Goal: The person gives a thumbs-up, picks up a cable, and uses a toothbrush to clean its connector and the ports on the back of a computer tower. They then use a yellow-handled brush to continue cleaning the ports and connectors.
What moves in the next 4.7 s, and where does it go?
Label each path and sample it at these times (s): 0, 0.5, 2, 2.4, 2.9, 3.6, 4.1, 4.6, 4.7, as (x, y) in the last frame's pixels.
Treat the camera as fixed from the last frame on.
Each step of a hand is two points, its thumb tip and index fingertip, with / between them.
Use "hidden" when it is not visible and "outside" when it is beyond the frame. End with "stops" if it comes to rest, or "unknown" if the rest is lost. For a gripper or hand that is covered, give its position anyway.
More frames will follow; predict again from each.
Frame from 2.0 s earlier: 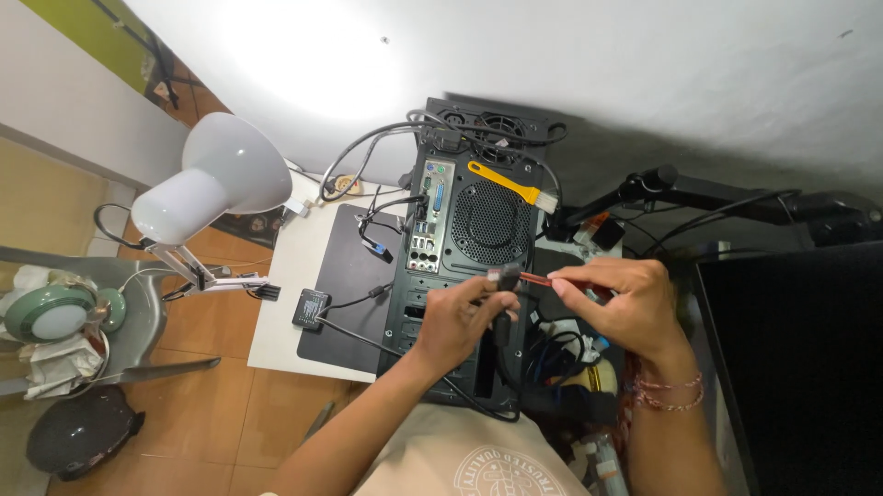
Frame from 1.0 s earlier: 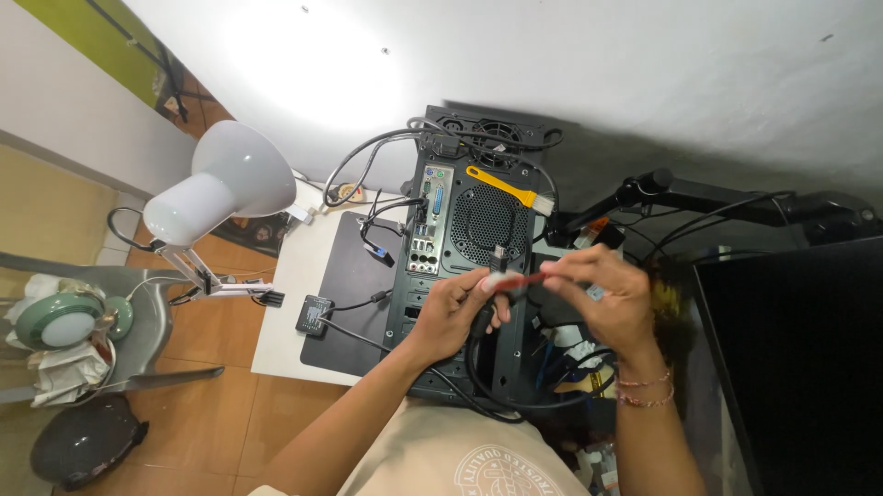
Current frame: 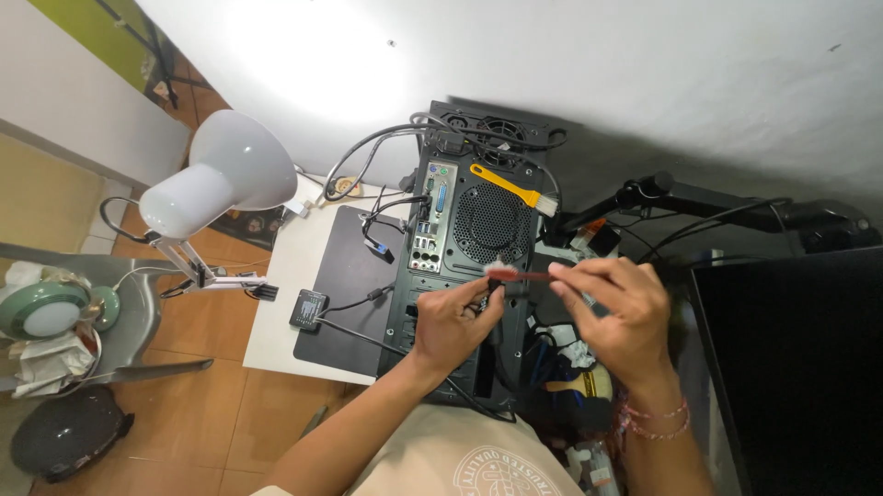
red toothbrush: (544, 276) (528, 279) (482, 221) stops
yellow-handled brush: (515, 189) (515, 189) (539, 175) (522, 263) (526, 273) (527, 284) (527, 291) (542, 291) (537, 286)
black HDMI cable: (498, 344) (493, 340) (477, 313) (481, 312) (484, 321) (485, 329) (489, 333) stops
left hand: (499, 292)/(495, 277) (493, 283)/(488, 271) (471, 269)/(474, 250) (473, 264)/(474, 245) (481, 269)/(483, 252) (481, 280)/(480, 267) (485, 287)/(484, 273) stops
right hand: (553, 292)/(554, 270) (543, 284)/(544, 267) (524, 195)/(527, 191) (501, 259)/(502, 247) (509, 271)/(504, 257) (507, 275)/(501, 260) (502, 278)/(493, 262) (523, 279)/(514, 263) (518, 283)/(509, 269)

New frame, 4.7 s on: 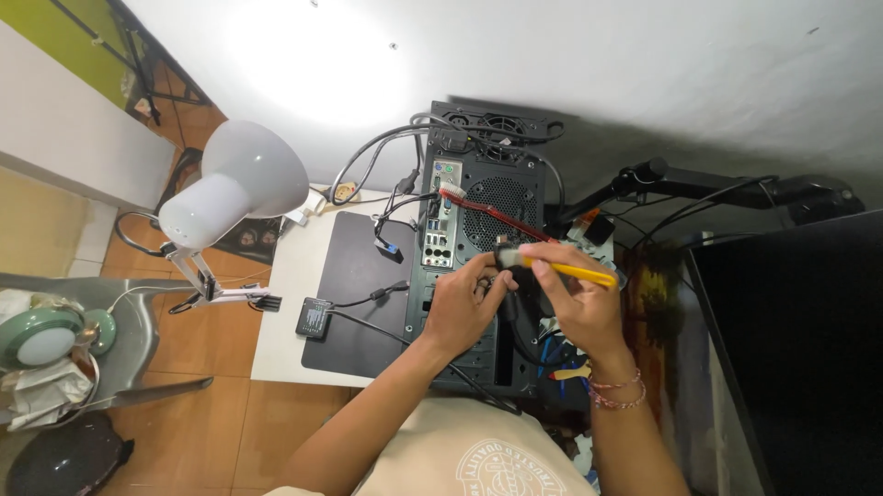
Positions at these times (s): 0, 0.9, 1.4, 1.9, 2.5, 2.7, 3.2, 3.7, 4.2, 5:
yellow-handled brush: (559, 267) (575, 254) (580, 252) (579, 243) (591, 239) (579, 236) (593, 231) (591, 238) (570, 244) (592, 242)
left hand: (507, 276)/(502, 262) (506, 272)/(505, 237) (509, 274)/(511, 238) (509, 276)/(510, 246) (515, 278)/(511, 245) (511, 277)/(511, 244) (512, 277)/(516, 245) (512, 278)/(516, 245) (514, 279)/(509, 244) (518, 278)/(518, 246)
right hand: (539, 266)/(529, 253) (551, 253)/(539, 242) (553, 249)/(544, 236) (544, 245)/(541, 232) (558, 241)/(574, 205) (562, 237)/(576, 201) (568, 231)/(579, 204) (563, 240)/(564, 225) (547, 248)/(543, 235) (564, 248)/(558, 237)

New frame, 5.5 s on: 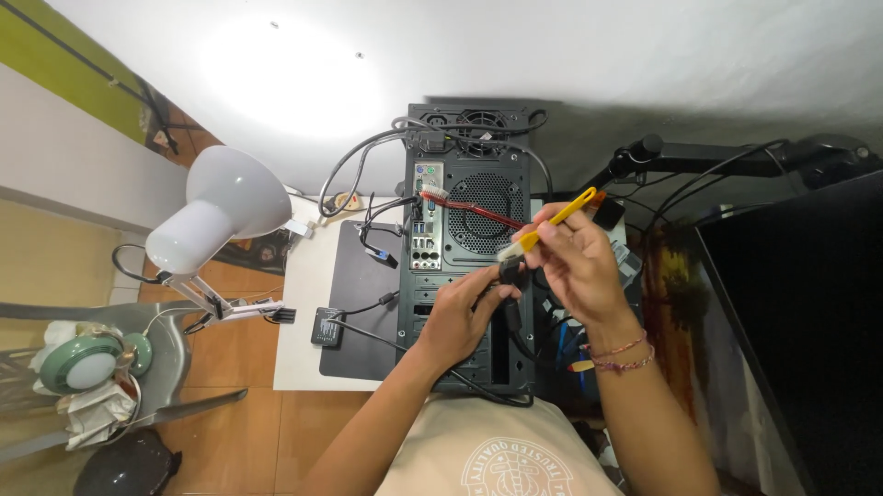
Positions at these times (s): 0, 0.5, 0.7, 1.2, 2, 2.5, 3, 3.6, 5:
yellow-handled brush: (548, 223) (554, 225) (562, 217) (574, 227) (551, 248) (542, 249) (558, 248) (570, 235) (529, 278)
left hand: (506, 287)/(510, 262) (506, 288)/(512, 262) (506, 288)/(512, 264) (502, 286)/(508, 261) (496, 283)/(495, 257) (498, 285)/(494, 258) (499, 289)/(494, 256) (502, 291)/(501, 258) (491, 282)/(478, 232)
right hand: (551, 225)/(541, 215) (564, 221)/(552, 212) (564, 221)/(551, 212) (558, 230)/(549, 219) (536, 249)/(527, 242) (529, 246)/(519, 239) (541, 248)/(530, 241) (565, 238)/(558, 227) (528, 281)/(517, 273)

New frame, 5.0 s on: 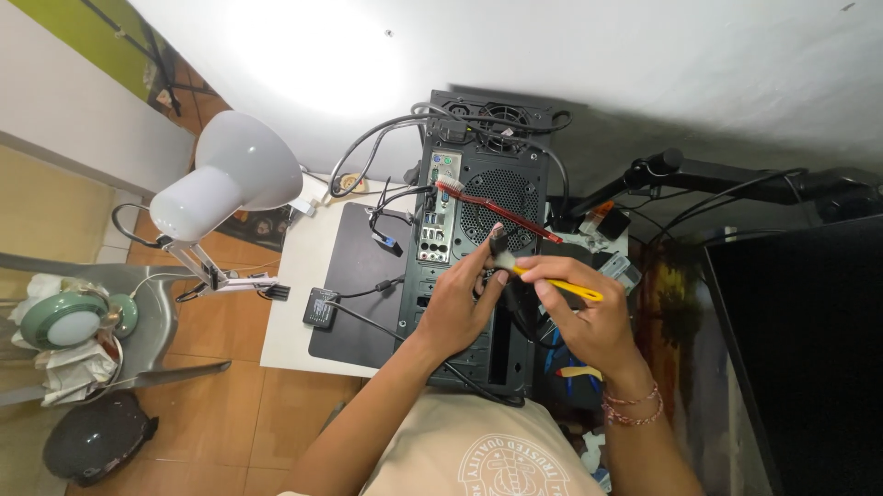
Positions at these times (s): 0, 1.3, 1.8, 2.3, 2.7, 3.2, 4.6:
yellow-handled brush: (549, 278) (543, 276) (552, 279) (557, 283) (561, 290) (587, 257) (560, 258)
left hand: (506, 278)/(498, 225) (506, 278)/(499, 230) (503, 278)/(496, 229) (508, 283)/(499, 228) (526, 304)/(507, 226) (526, 306)/(513, 229) (500, 269)/(508, 239)
right hand: (547, 281)/(537, 271) (539, 276)/(527, 264) (543, 279)/(527, 272) (555, 281)/(539, 274) (553, 290)/(538, 288) (577, 258)/(559, 251) (559, 257)/(539, 255)

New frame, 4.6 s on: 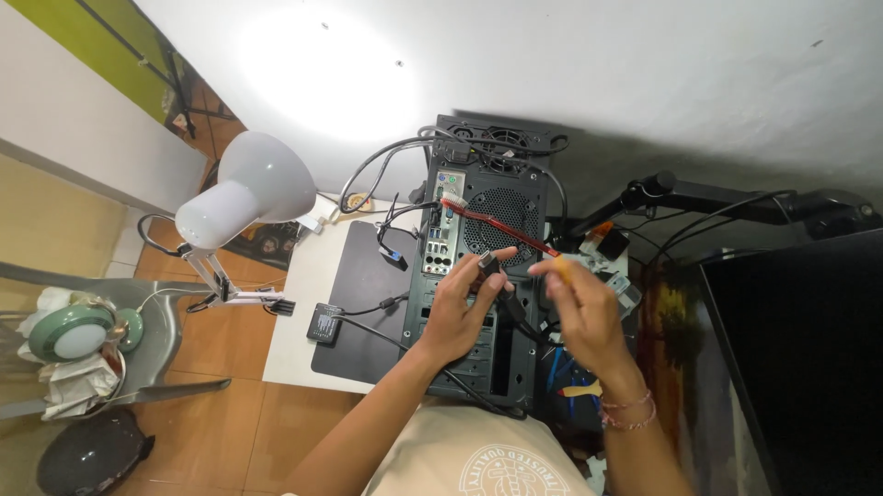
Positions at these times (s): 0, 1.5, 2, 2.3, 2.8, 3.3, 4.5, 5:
yellow-handled brush: (561, 270) (554, 251) (544, 268) (548, 271) (549, 277) (551, 280) (556, 287) (562, 289)
black HDMI cable: (519, 317) (469, 346) (465, 347) (465, 347) (479, 332) (483, 329) (515, 320) (516, 323)
left hand: (504, 279)/(511, 251) (486, 271)/(492, 250) (483, 268)/(489, 244) (477, 265)/(484, 236) (463, 258)/(481, 227) (470, 279)/(475, 226) (515, 302)/(478, 227) (517, 303)/(481, 228)
right hand: (561, 269)/(542, 267) (540, 245)/(525, 236) (526, 266)/(515, 254) (532, 262)/(518, 252) (538, 267)/(521, 262) (532, 276)/(517, 270) (545, 274)/(531, 268) (553, 277)/(538, 273)

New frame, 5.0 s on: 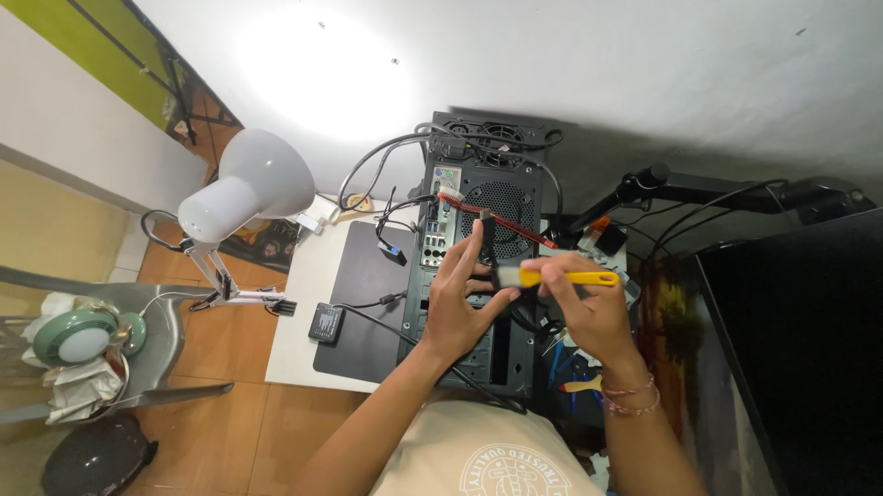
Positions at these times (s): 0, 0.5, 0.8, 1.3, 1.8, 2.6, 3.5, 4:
yellow-handled brush: (557, 277) (559, 282) (561, 268) (585, 269) (566, 294) (634, 305) (572, 267) (618, 271)
black HDMI cable: (513, 311) (511, 309) (506, 311) (527, 309) (536, 269) (433, 358) (511, 295) (561, 273)
left hand: (514, 293)/(477, 219) (511, 291)/(476, 219) (500, 286)/(465, 216) (520, 290)/(501, 221) (530, 281)/(514, 224) (406, 334)/(398, 289) (473, 281)/(470, 272) (542, 272)/(544, 257)
right hand: (549, 265)/(534, 262) (548, 270)/(534, 265) (557, 258)/(536, 255) (588, 259)/(558, 262) (540, 302)/(546, 279) (621, 297)/(627, 295) (560, 269)/(563, 265) (597, 258)/(584, 261)

